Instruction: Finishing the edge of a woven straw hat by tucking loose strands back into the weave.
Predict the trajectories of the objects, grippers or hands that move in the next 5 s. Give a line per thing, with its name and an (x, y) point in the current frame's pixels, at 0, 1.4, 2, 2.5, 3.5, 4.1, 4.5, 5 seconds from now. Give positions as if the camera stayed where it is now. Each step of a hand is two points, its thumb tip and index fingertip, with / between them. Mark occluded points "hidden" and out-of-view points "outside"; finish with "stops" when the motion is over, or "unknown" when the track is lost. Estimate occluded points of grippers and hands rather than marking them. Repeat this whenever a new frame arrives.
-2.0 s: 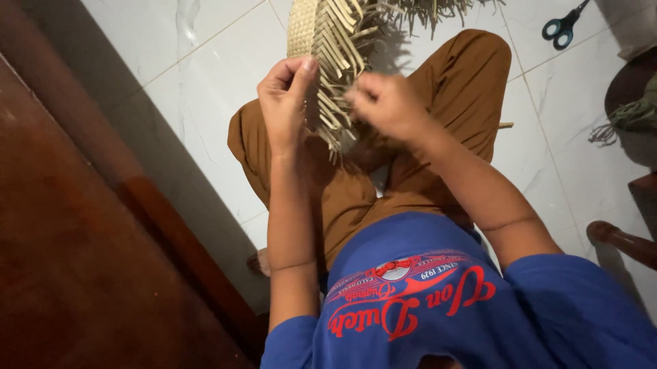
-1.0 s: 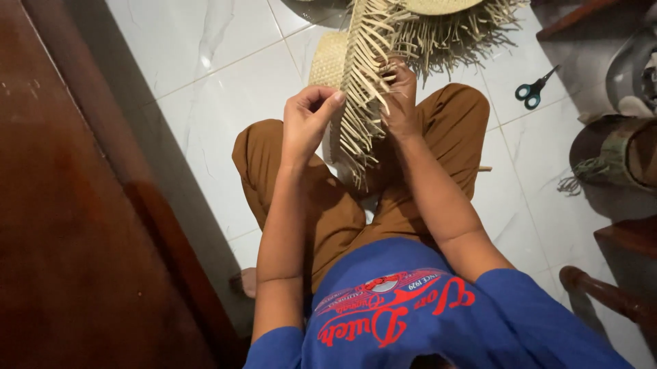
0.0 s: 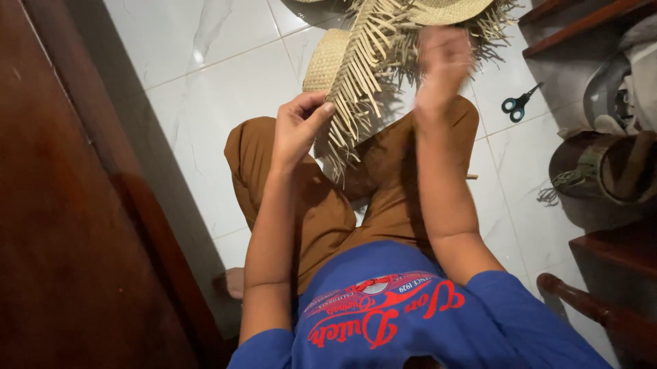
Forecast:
woven straw hat with fringed brim: (351, 74) (336, 81) stops
left hand: (331, 109)/(331, 96) (317, 102)/(323, 102) (320, 107)/(324, 98) (324, 109)/(323, 94) (300, 90)/(320, 86) (321, 99)/(320, 95) (310, 91)/(319, 98) (318, 91)/(327, 94)
right hand: (434, 36)/(433, 37) (330, 110)/(334, 122) (330, 112)/(329, 119) (329, 116)/(327, 121) (326, 118)/(328, 120) (325, 125)/(325, 123) (352, 109)/(346, 115) (341, 118)/(335, 113)

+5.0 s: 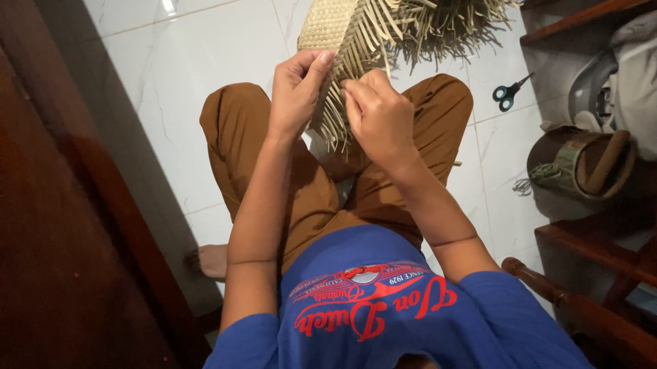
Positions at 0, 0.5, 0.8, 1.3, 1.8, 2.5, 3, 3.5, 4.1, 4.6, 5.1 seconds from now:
woven straw hat with fringed brim: (347, 43) (351, 44) (350, 45) (353, 41) (366, 39) (374, 45) (376, 49) (370, 48) (375, 50) (374, 53) (369, 52)
left hand: (329, 56)/(338, 62) (339, 71)/(341, 60) (339, 64)/(339, 57) (336, 67)/(336, 58) (351, 74)/(352, 65) (348, 60)/(355, 64) (367, 81)/(366, 71) (362, 70)/(360, 71) (363, 82)/(363, 71) (356, 73)/(360, 75) (368, 70)/(361, 72)
right hand: (352, 91)/(346, 84) (346, 85)/(351, 89) (351, 93)/(351, 95) (355, 99)/(356, 103) (359, 86)/(362, 92) (373, 92)/(372, 93) (364, 89)/(370, 96) (358, 104)/(372, 114) (371, 92)/(374, 98) (366, 95)/(374, 89) (360, 104)/(361, 108)

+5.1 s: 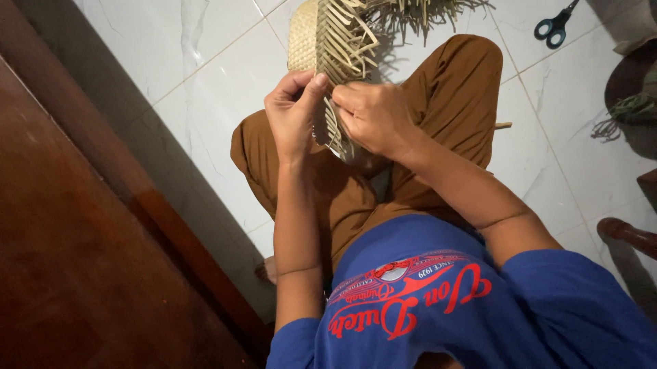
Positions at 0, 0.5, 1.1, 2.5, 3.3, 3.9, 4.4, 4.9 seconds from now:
woven straw hat with fringed brim: (327, 55) (326, 57) (333, 60) (332, 62) (337, 63) stops
left hand: (328, 75)/(325, 77) (322, 89)/(312, 55) (326, 90)/(321, 56) (327, 99)/(316, 70) (330, 91)/(326, 87) (327, 86)/(331, 88) (344, 93)/(341, 86) (328, 81)/(332, 83)
right hand: (339, 106)/(342, 109) (377, 46)/(375, 40) (342, 47)/(345, 40) unknown

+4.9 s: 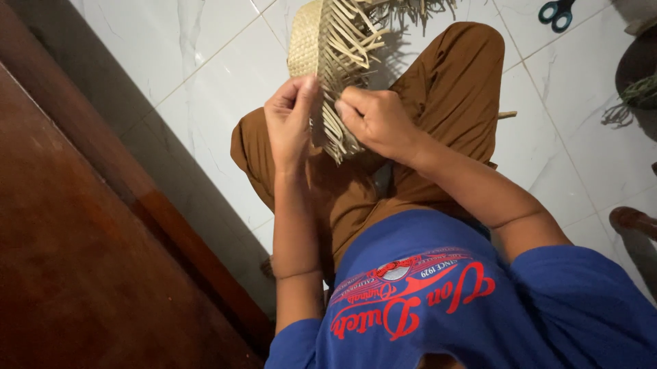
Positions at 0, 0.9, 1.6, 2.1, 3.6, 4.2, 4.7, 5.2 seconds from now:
left hand: (319, 78)/(323, 80) (315, 81)/(324, 70) (300, 75)/(313, 67) (326, 81)/(322, 76) (323, 84)/(323, 71) (319, 81)/(323, 73) (319, 79)/(325, 68) (326, 81)/(322, 73)
right hand: (337, 106)/(351, 117) (335, 100)/(339, 103) (334, 97)/(344, 105) (332, 104)/(350, 109) (332, 101)/(347, 105) (364, 94)/(364, 89) (336, 101)/(352, 102) (331, 99)/(341, 99)

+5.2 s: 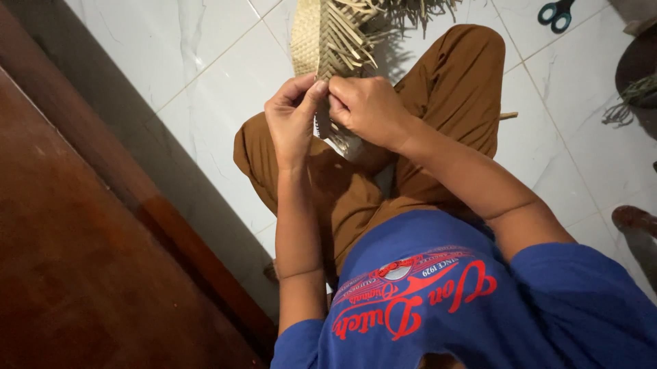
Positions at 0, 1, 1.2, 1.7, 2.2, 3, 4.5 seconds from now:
woven straw hat with fringed brim: (331, 51) (334, 56) (329, 56) (322, 60) (320, 66) (355, 62) (349, 57)
left hand: (325, 83)/(320, 75) (331, 88)/(327, 83) (335, 90)/(328, 85) (298, 77)/(298, 78) (299, 83)/(308, 79) (341, 94)/(333, 92) (339, 92)/(334, 91)
right hand: (331, 100)/(340, 100) (332, 97)/(332, 101) (335, 98)/(344, 99) (348, 115)/(361, 115) (329, 113)/(327, 110) (340, 115)/(353, 121) (335, 106)/(355, 119)

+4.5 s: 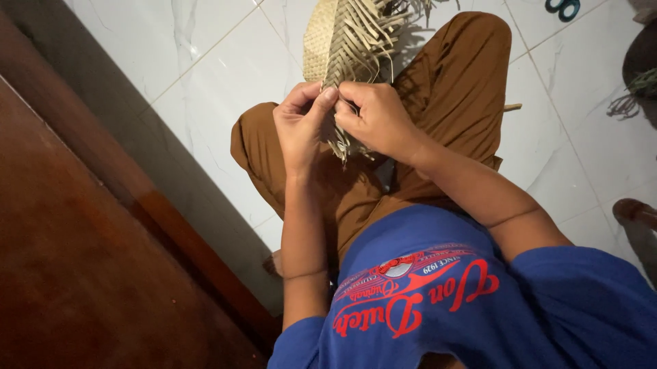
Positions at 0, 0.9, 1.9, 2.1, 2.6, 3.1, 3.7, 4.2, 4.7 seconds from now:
left hand: (337, 91)/(332, 90) (333, 87)/(329, 87) (327, 82)/(326, 80) (303, 78)/(318, 72) (322, 84)/(321, 74) (318, 84)/(321, 80) (325, 85)/(322, 73) (322, 84)/(325, 76) (325, 83)/(328, 81)
right hand: (333, 106)/(354, 118) (330, 106)/(352, 116) (331, 108)/(353, 114) (333, 100)/(346, 106) (340, 109)/(329, 92) (369, 61)/(371, 33) (355, 60)/(353, 37) (358, 76)/(373, 35) (357, 54)/(353, 41)

